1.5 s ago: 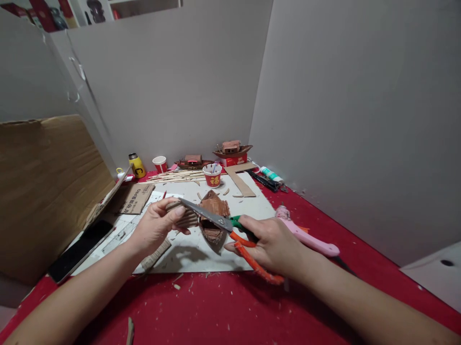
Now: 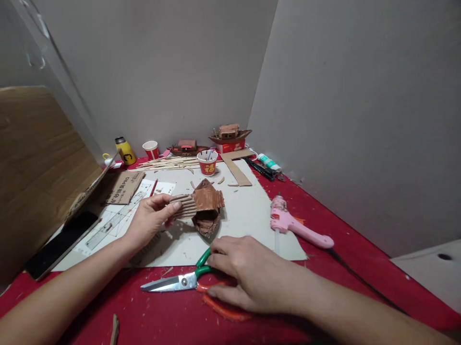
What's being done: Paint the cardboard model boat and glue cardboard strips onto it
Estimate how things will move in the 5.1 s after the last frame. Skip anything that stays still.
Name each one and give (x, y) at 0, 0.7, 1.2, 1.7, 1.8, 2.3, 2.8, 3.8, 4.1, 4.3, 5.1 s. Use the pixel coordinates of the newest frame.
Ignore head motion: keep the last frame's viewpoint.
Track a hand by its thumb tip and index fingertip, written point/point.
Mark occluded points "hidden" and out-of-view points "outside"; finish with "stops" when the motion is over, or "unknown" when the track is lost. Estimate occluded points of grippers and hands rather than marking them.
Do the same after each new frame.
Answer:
small rounded corrugated cardboard piece: (183, 206) (212, 214) (208, 212) stops
left hand: (183, 204)/(178, 209) (203, 215)/(202, 218) (198, 214)/(201, 217) (197, 216)/(196, 222) (197, 215)/(195, 222) (196, 214)/(192, 220) (197, 216)/(194, 221) (195, 213)/(195, 210) (198, 211)/(200, 213) stops
right hand: (210, 291)/(220, 279) (230, 212)/(233, 223) (223, 213)/(218, 211) (219, 212)/(217, 214) (219, 212)/(217, 215) (218, 211)/(218, 211) (219, 211)/(217, 205) (215, 213)/(214, 212) (215, 211)/(213, 212) (216, 211)/(213, 212) (219, 210)/(216, 211)

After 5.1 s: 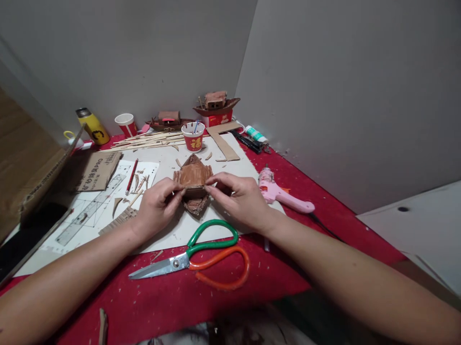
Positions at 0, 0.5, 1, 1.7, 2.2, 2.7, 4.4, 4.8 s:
small rounded corrugated cardboard piece: (194, 191) (194, 190) (192, 189) (193, 188) (193, 184) (196, 186) (203, 221) (196, 207)
pink hot glue gun: (275, 192) (275, 192) (275, 192) (275, 192) (275, 192) (275, 192) (343, 179) (304, 198)
left hand: (181, 192)/(185, 195) (182, 192)/(184, 197) (181, 188)/(183, 191) (179, 188)/(183, 190) (173, 183)/(174, 185) (197, 196)/(194, 192) (191, 225)/(203, 227) (188, 213)/(203, 208)
right hand: (208, 188)/(205, 189) (207, 185)/(204, 173) (205, 186)/(202, 184) (208, 185)/(203, 183) (210, 185)/(208, 177) (206, 192)/(212, 203) (318, 194)/(310, 212) (282, 211)/(269, 212)

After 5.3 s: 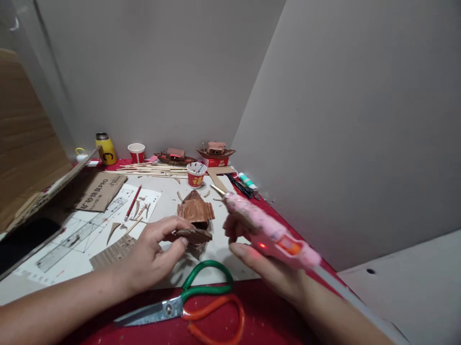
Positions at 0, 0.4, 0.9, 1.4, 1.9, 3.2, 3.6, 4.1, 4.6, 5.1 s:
small rounded corrugated cardboard piece: (193, 235) (202, 255) (180, 218) (169, 208) (171, 210) (192, 257) stops
pink hot glue gun: (268, 231) (253, 256) (247, 251) (225, 257) (218, 256) (225, 252) (231, 254) (237, 254) (238, 252) (239, 256)
left hand: (185, 238)/(197, 239) (213, 265)/(210, 259) (183, 225)/(185, 224) (174, 211)/(173, 215) (176, 212)/(173, 218) (184, 269)/(181, 277) (185, 268)/(182, 274) stops
right hand: (230, 242)/(226, 224) (218, 253)/(218, 245) (226, 255)/(231, 256) (209, 263)/(225, 265) (202, 259)/(218, 260) (208, 256)/(225, 259) (214, 256)/(231, 262) (222, 257)/(237, 263) (222, 256)/(237, 261) (222, 260)/(238, 265)

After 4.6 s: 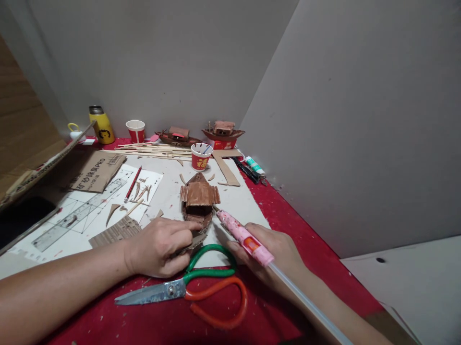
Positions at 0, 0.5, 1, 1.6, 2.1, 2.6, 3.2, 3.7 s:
small rounded corrugated cardboard piece: (197, 240) (197, 239) (197, 240) (197, 240) (200, 273) (201, 267) (203, 266) (190, 229)
pink hot glue gun: (243, 237) (244, 240) (240, 239) (240, 239) (226, 239) (219, 233) (217, 232) (271, 258)
left hand: (190, 251)/(186, 257) (189, 250)/(186, 257) (189, 251)/(187, 256) (189, 251)/(188, 257) (193, 278)/(181, 282) (195, 273)/(182, 277) (195, 270)/(186, 274) (189, 235)/(200, 231)
right hand: (228, 241)/(242, 246) (227, 245)/(242, 249) (225, 243)/(238, 248) (225, 243)/(240, 250) (211, 243)/(228, 248) (204, 237)/(219, 242) (203, 236)/(219, 243) (245, 263)/(226, 243)

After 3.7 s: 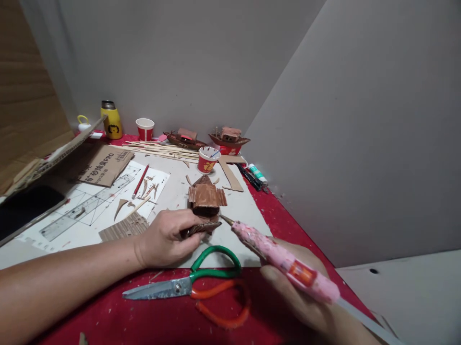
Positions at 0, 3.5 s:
small rounded corrugated cardboard piece: (202, 228) (204, 213)
pink hot glue gun: (282, 260) (274, 268)
left hand: (201, 233)/(213, 230) (203, 222)/(209, 216)
right hand: (256, 263)/(236, 244) (251, 270)/(236, 253)

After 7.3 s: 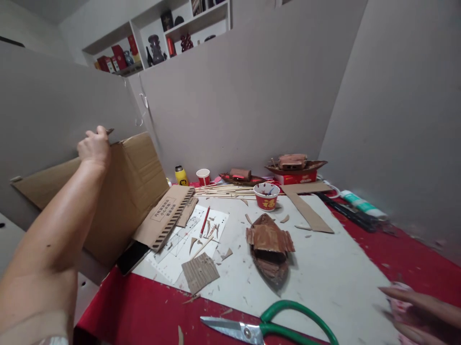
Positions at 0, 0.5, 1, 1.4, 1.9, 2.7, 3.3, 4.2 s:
small rounded corrugated cardboard piece: (107, 132) (106, 127) (152, 139) (196, 184) (264, 241) (294, 253) (279, 247) (265, 245)
pink hot glue gun: hidden hidden hidden (419, 318) (411, 306) stops
large flattened cardboard box: (108, 196) (107, 194) (179, 188) stops
left hand: (114, 126)/(115, 147) (101, 132)/(98, 131) (149, 150)/(146, 147) (193, 189)/(190, 189) (262, 244)/(250, 244) (289, 256)/(275, 259) (249, 238)/(244, 238) (250, 243)/(250, 244)

